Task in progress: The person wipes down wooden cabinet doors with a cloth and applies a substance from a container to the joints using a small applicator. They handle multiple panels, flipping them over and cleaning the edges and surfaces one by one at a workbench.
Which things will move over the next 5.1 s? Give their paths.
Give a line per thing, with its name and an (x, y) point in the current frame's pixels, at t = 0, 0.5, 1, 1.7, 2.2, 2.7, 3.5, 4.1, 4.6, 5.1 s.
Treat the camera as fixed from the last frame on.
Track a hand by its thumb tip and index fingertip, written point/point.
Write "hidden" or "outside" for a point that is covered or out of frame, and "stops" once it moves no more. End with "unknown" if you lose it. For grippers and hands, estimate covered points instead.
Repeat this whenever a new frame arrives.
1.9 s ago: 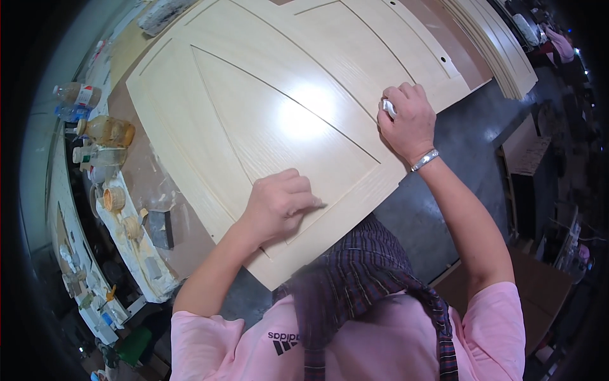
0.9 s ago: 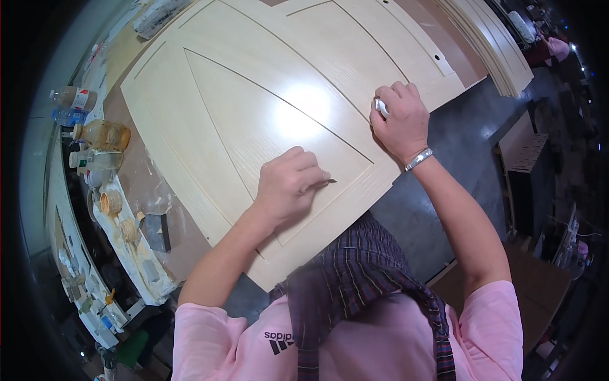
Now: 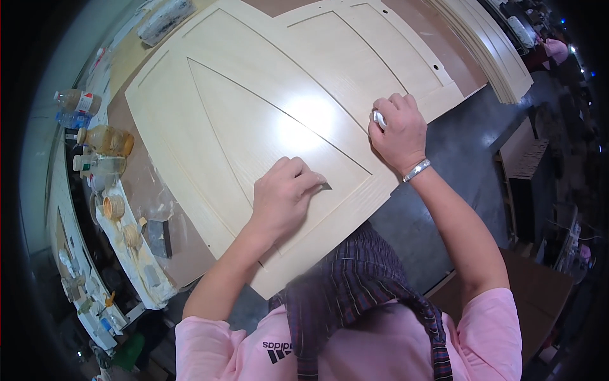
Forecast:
small metal scraper blade: (324, 187) (323, 190) (327, 189) (326, 189) (324, 189) (326, 189) (326, 189) (312, 202) (314, 200) (314, 208)
left hand: (317, 187)/(319, 181) (316, 189)/(320, 183) (318, 188)/(321, 182) (318, 187)/(323, 182) (318, 187)/(320, 183) (320, 186)/(320, 182) (319, 187)/(320, 183) (307, 200)/(303, 195) (309, 201)/(308, 200) (308, 211)/(310, 206)

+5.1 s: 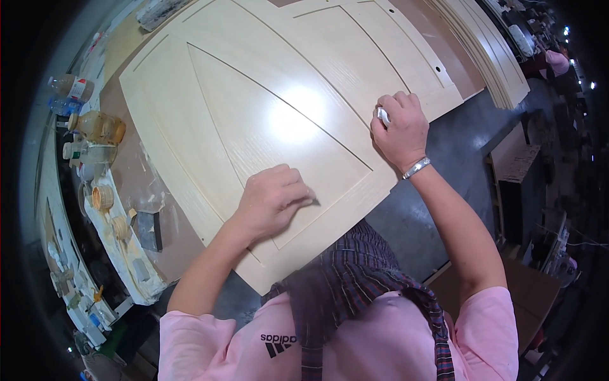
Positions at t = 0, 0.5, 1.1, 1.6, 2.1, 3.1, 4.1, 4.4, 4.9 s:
small metal scraper blade: (313, 202) (279, 186) (282, 185) (312, 186) (315, 184) (319, 168) (332, 177) (337, 173) (337, 179)
white cloth: (383, 116) (380, 120) (334, 161) (414, 200) (358, 227) (384, 232) (374, 104) stops
left hand: (307, 204)/(309, 199) (270, 189)/(270, 189) (271, 187)/(270, 188) (304, 187)/(301, 184) (307, 185)/(307, 180) (310, 171)/(311, 165) (324, 177)/(330, 172) (326, 174)/(336, 171) (326, 177)/(328, 172)
right hand: (380, 113)/(382, 108) (376, 117)/(378, 114) (335, 183)/(332, 160) (400, 203)/(401, 198) (345, 213)/(336, 200) (368, 225)/(366, 225) (365, 101)/(373, 97) stops

